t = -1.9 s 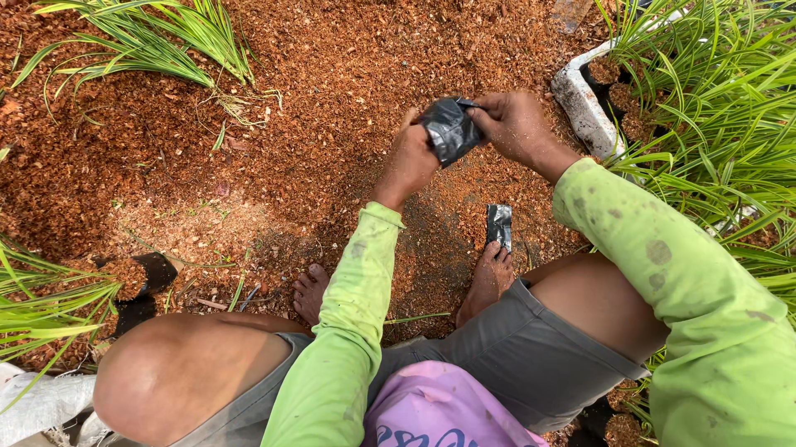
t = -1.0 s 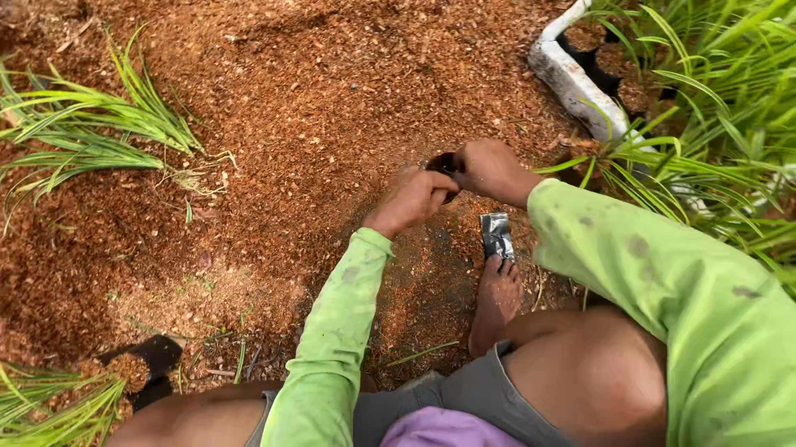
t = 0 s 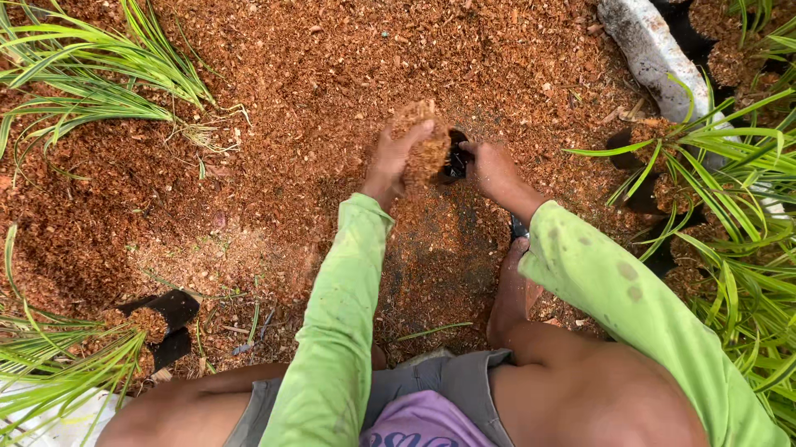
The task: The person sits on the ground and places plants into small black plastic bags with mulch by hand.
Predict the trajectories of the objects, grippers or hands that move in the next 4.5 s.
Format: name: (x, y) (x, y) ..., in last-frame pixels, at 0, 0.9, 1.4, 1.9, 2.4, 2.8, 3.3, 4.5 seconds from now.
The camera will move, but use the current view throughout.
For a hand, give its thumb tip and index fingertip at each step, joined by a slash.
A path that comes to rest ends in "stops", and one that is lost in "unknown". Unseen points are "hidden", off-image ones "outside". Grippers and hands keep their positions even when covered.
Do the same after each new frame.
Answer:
small black plastic bag: (453, 156) (442, 164) (459, 174) (464, 150) (457, 175) (449, 173) (468, 168) (464, 156)
left hand: (431, 127)/(392, 127) (405, 108)/(393, 76) (448, 135)/(452, 146) (475, 249)/(488, 222) (456, 166)/(447, 164) (448, 194)/(452, 180) (452, 196)/(470, 182) (262, 108)/(254, 105)
right hand: (472, 171)/(463, 156) (470, 165)/(458, 149) (466, 183)/(466, 168) (486, 155)/(491, 165) (464, 181)/(471, 177) (452, 166)/(458, 177) (471, 162)/(477, 172) (510, 136)/(511, 129)

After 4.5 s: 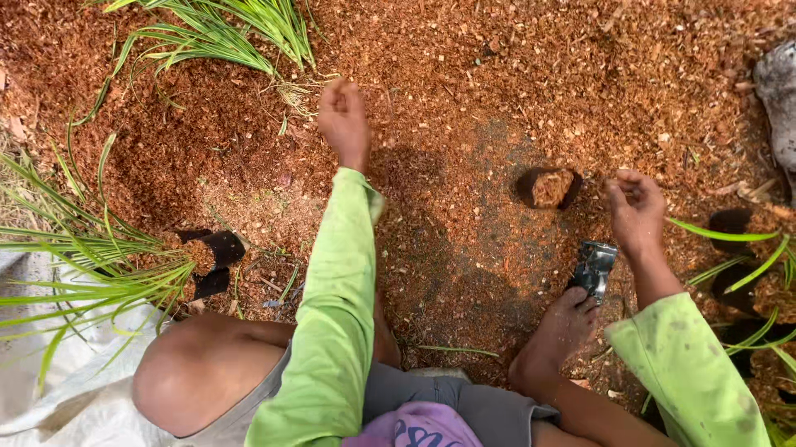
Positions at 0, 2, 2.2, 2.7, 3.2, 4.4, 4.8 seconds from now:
small black plastic bag: (549, 189) (560, 176) (538, 175) (538, 173) (535, 184) (541, 187) (531, 188)
green long-leaved seedling: hidden (681, 167) (684, 180) (681, 168) (658, 168) (590, 223) (556, 242)
left hand: (361, 87)/(353, 81) (584, 203)/(594, 175) (530, 209)/(553, 179) (529, 197)/(525, 198) (525, 208)/(535, 195) (514, 80)/(531, 71) (547, 162)/(559, 134)
right hand: (607, 183)/(611, 176) (643, 183)/(637, 184) (651, 181)/(640, 178) (628, 179)/(626, 194) (612, 177)/(605, 176) (573, 179)/(564, 187) (551, 217)/(544, 200)

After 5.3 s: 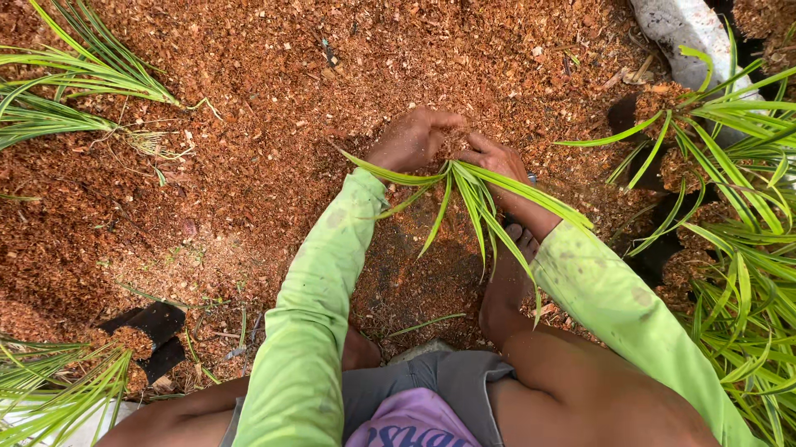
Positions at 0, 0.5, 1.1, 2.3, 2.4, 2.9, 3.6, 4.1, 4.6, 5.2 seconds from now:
small black plastic bag: (448, 149) (450, 135) (460, 136) (456, 135) (463, 131) (445, 169) (452, 160) (462, 144) (459, 165) (467, 172)
green long-leaved seedling: (463, 184) (460, 130) (468, 107) (465, 89) (467, 84) (445, 141) (444, 144) (470, 92) (457, 115) (469, 122)
left hand: (441, 133)/(460, 128) (431, 89)/(430, 92) (423, 107)/(429, 113) (444, 140)/(432, 107) (446, 141)/(439, 97) (425, 167)/(426, 147) (386, 144)/(395, 127) (435, 170)/(445, 137) (465, 159)/(444, 144) (477, 175)/(448, 146)
right hand: (462, 166)/(453, 157) (464, 129)/(457, 140) (476, 127)/(468, 127) (460, 136)/(457, 107) (470, 133)/(467, 99) (463, 150)/(462, 162) (465, 170)/(480, 125) (465, 133)/(469, 127) (479, 159)/(476, 160) (481, 162)/(479, 166)

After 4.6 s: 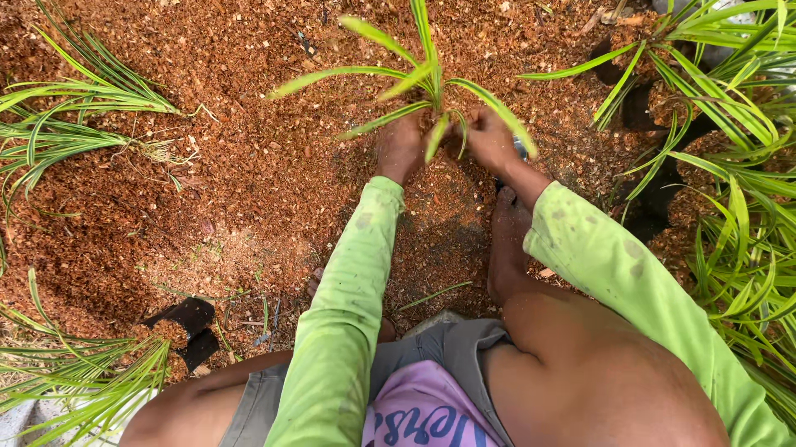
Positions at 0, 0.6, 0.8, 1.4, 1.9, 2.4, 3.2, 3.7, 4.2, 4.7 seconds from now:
small black plastic bag: (440, 134) (445, 138) (440, 134) (440, 120) (439, 130) (427, 127) (444, 119) (440, 118) (455, 129) (449, 126)
green long-leaved seedling: (430, 84) (439, 88) (447, 83) (476, 115) (448, 179) (453, 150) (412, 141) (431, 67) (431, 93) (432, 79)
left hand: (444, 127)/(424, 116) (453, 138)/(424, 116) (449, 131)/(429, 101) (450, 138)/(414, 98) (360, 121)/(359, 100) (404, 117)/(407, 110) (377, 110)/(392, 100) (430, 138)/(411, 114) (432, 139)/(429, 119) (431, 134)/(430, 114)
right hand: (457, 124)/(455, 126) (457, 126)/(456, 131) (455, 135)/(458, 145) (463, 127)/(465, 137) (465, 132)/(469, 116) (451, 150)/(441, 111) (457, 140)/(465, 101) (447, 108)/(460, 109) (471, 128)/(468, 98) (469, 130)/(470, 139)

